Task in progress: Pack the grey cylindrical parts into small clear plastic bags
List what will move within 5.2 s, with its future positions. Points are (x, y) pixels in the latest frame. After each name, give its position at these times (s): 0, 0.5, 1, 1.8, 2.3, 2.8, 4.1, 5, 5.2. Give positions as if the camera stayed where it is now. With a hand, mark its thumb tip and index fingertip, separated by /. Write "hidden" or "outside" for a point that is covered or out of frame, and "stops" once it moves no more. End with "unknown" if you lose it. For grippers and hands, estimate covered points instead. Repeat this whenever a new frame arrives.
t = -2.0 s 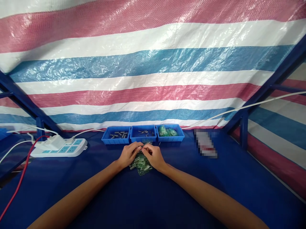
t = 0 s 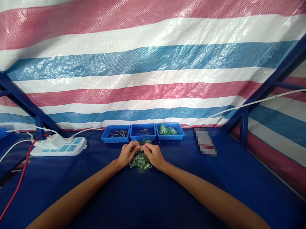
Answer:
left hand: (139, 147)/(138, 146) (139, 147)/(139, 147) (138, 147)/(139, 146) (139, 147)/(140, 146) (139, 147)/(140, 146) (138, 147)/(140, 146) (140, 147)/(142, 145) (140, 146)/(143, 141) (140, 146)/(143, 142)
right hand: (143, 146)/(141, 152) (144, 146)/(142, 153) (145, 147)/(148, 158) (147, 149)/(155, 155) (145, 145)/(144, 150) (144, 147)/(144, 153) stops

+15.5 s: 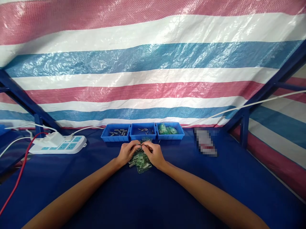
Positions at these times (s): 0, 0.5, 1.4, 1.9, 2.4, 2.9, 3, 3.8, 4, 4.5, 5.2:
small green-tinted plastic bag: (140, 159) (140, 159) (140, 159) (140, 159) (140, 159) (140, 159) (140, 159) (140, 159) (140, 159) (140, 158) (141, 146)
right hand: (143, 146)/(141, 148) (143, 148)/(143, 153) (144, 147)/(144, 153) (145, 145)/(143, 151) (145, 144)/(143, 146) (143, 147)/(140, 147) (142, 148)/(140, 149) (149, 141)/(148, 143) (144, 156)/(147, 151) (144, 157)/(145, 154) (149, 142)/(147, 145)

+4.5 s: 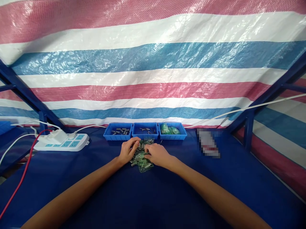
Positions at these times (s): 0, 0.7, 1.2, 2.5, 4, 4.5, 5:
small green-tinted plastic bag: (142, 158) (143, 145) stops
left hand: (138, 142)/(140, 140) (144, 147)/(144, 143) (142, 146)/(141, 147) (141, 147)/(141, 148) (144, 148)/(144, 145) (142, 148)/(142, 148) (143, 149)/(144, 146)
right hand: (146, 156)/(147, 154) (151, 142)/(150, 144) (147, 145)/(148, 150) (147, 145)/(148, 149) (148, 144)/(147, 145) (147, 146)/(146, 147) (148, 145)/(147, 148)

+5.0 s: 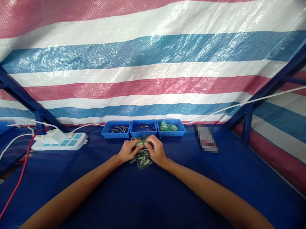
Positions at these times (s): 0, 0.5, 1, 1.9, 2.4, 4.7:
right hand: (146, 142)/(145, 146) (144, 143)/(143, 144) (145, 144)/(146, 147) (145, 142)/(143, 144) (144, 142)/(146, 146) (171, 128)/(172, 120)

